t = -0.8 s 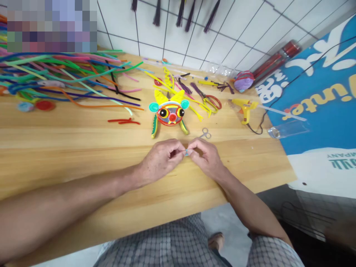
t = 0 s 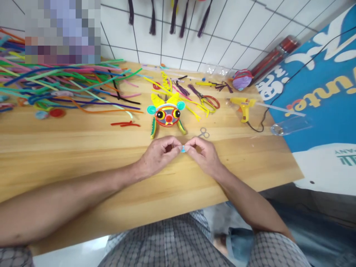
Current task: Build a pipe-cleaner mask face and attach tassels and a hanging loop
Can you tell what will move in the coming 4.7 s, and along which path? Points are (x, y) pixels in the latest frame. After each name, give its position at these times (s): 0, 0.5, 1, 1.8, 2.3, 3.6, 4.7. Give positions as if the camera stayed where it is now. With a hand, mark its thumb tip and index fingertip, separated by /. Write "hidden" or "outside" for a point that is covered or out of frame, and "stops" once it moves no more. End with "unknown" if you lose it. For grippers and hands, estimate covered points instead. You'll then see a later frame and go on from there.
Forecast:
left hand: (180, 148)/(179, 152) (180, 142)/(177, 148) (184, 147)/(178, 152) (172, 133)/(170, 144) (173, 137)/(169, 148) (171, 148)/(180, 145) (170, 163)/(175, 160)
right hand: (186, 147)/(186, 151) (185, 147)/(187, 153) (185, 149)/(186, 154) (177, 151)/(175, 149) (182, 145)/(182, 149) (185, 148)/(184, 150) (232, 106)/(230, 107)

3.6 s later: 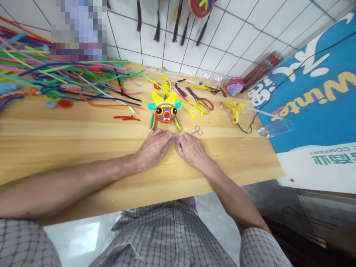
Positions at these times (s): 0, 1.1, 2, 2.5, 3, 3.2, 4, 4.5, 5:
yellow hot glue gun: (235, 108) (235, 105) (237, 115) (235, 114) (235, 114) (235, 114) (236, 114) (242, 109) (235, 104)
left hand: (167, 141)/(175, 139) (166, 154)/(170, 152) stops
right hand: (179, 143)/(179, 145) (224, 108)/(223, 109) (234, 119)/(237, 118) (232, 119)/(235, 117) (232, 118)/(235, 117) (231, 119)/(235, 118) (234, 120)/(236, 117) (236, 114)/(240, 112) (230, 110)/(233, 112)

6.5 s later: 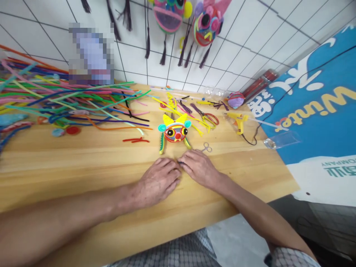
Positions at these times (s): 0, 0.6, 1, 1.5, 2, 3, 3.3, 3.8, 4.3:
short red pipe-cleaner piece: (141, 140) (141, 140) (141, 140) (141, 140) (141, 140) (141, 140) (141, 140) (155, 149) (172, 159)
left hand: (179, 178)/(181, 177) (181, 181)/(183, 162) (182, 181)/(183, 163) (183, 185)/(184, 164) (183, 183)/(183, 164) (168, 172)/(166, 176) (137, 141)/(138, 140) (127, 131)/(127, 133) (164, 162)/(164, 164)
right hand: (181, 163)/(179, 164) (185, 162)/(183, 162) (187, 160)/(183, 159) (189, 157)/(186, 158) (189, 156)/(186, 157) (190, 153)/(187, 156) (190, 152)/(187, 155) (191, 149)/(188, 151) (175, 167)/(174, 162)

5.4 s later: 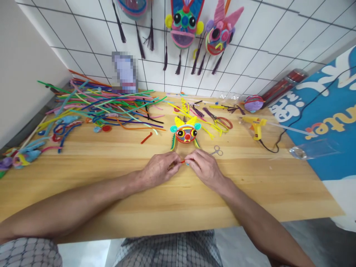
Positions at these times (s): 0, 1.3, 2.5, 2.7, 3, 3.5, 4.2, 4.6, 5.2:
short red pipe-cleaner piece: (183, 161) (181, 159) (183, 160) (181, 158) (183, 161) (189, 167) (197, 130) (190, 122) (188, 121)
left hand: (178, 164)/(179, 165) (177, 159)/(176, 163) (176, 153)/(176, 156) (177, 158)/(177, 162) (177, 161)/(176, 163) (180, 158)/(178, 161) (199, 123)/(190, 129) (193, 113)/(186, 124) (190, 113)/(183, 124)
right hand: (187, 160)/(185, 162) (182, 160)/(182, 165) (179, 159)/(183, 164) (181, 162)/(185, 166) (180, 162)/(183, 166) (181, 162)/(186, 166) (192, 126)/(198, 134) (188, 119)/(193, 128) (185, 121)/(190, 128)

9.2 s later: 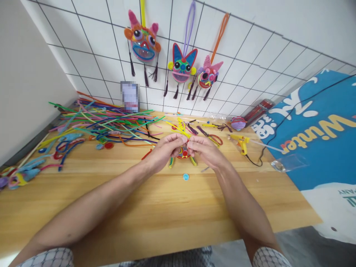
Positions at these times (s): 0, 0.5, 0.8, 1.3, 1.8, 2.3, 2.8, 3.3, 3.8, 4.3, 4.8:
right hand: (185, 144)/(189, 149) (185, 143)/(187, 147) (187, 147)/(190, 151) (186, 143)/(189, 146) (189, 143)/(190, 146) (189, 140)/(189, 143) (192, 142)/(192, 144) (187, 141)/(187, 138) (189, 143)/(190, 136) (187, 142)/(186, 141) (186, 142)/(185, 138)

